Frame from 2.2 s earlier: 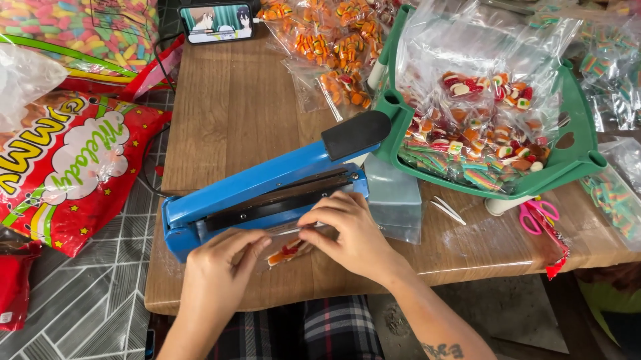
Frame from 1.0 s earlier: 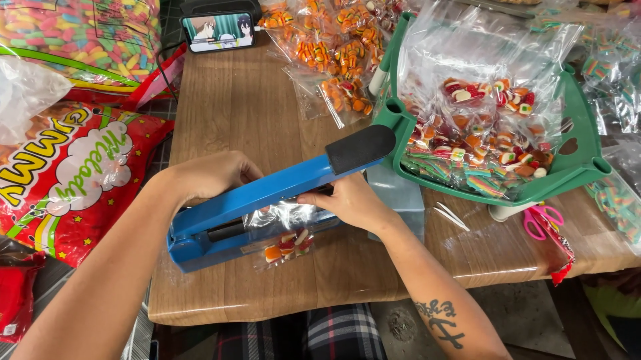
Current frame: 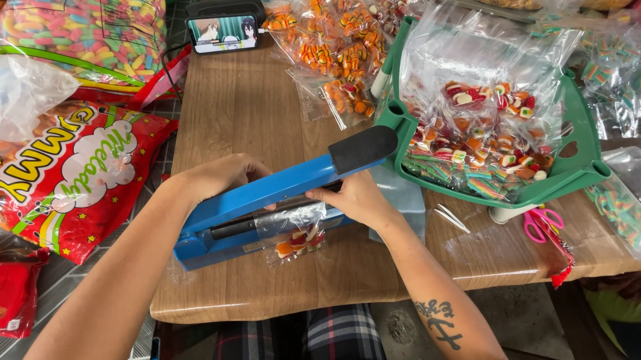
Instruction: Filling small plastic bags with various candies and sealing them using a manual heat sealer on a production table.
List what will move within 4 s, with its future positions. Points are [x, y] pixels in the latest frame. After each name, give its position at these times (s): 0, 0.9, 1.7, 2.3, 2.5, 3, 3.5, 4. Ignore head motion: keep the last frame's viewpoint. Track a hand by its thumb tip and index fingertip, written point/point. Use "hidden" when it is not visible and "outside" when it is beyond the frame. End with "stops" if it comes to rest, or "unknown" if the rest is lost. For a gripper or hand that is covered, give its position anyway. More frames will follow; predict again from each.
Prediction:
small clear bag of gummy candies: [294, 233] [308, 239] [314, 223] stops
left hand: [270, 210]/[287, 200] [279, 186]/[274, 191] [380, 132]/[364, 123] [376, 137]/[365, 135] [380, 138]/[364, 140] [384, 149]/[369, 152] [386, 152]/[371, 152] [390, 155]/[373, 150]
right hand: [302, 186]/[316, 178] [311, 139]/[322, 152] [312, 143]/[315, 148] [338, 188]/[339, 189] [344, 195]/[344, 195] [351, 209]/[350, 209] [354, 207]/[353, 207] [325, 159]/[324, 161]

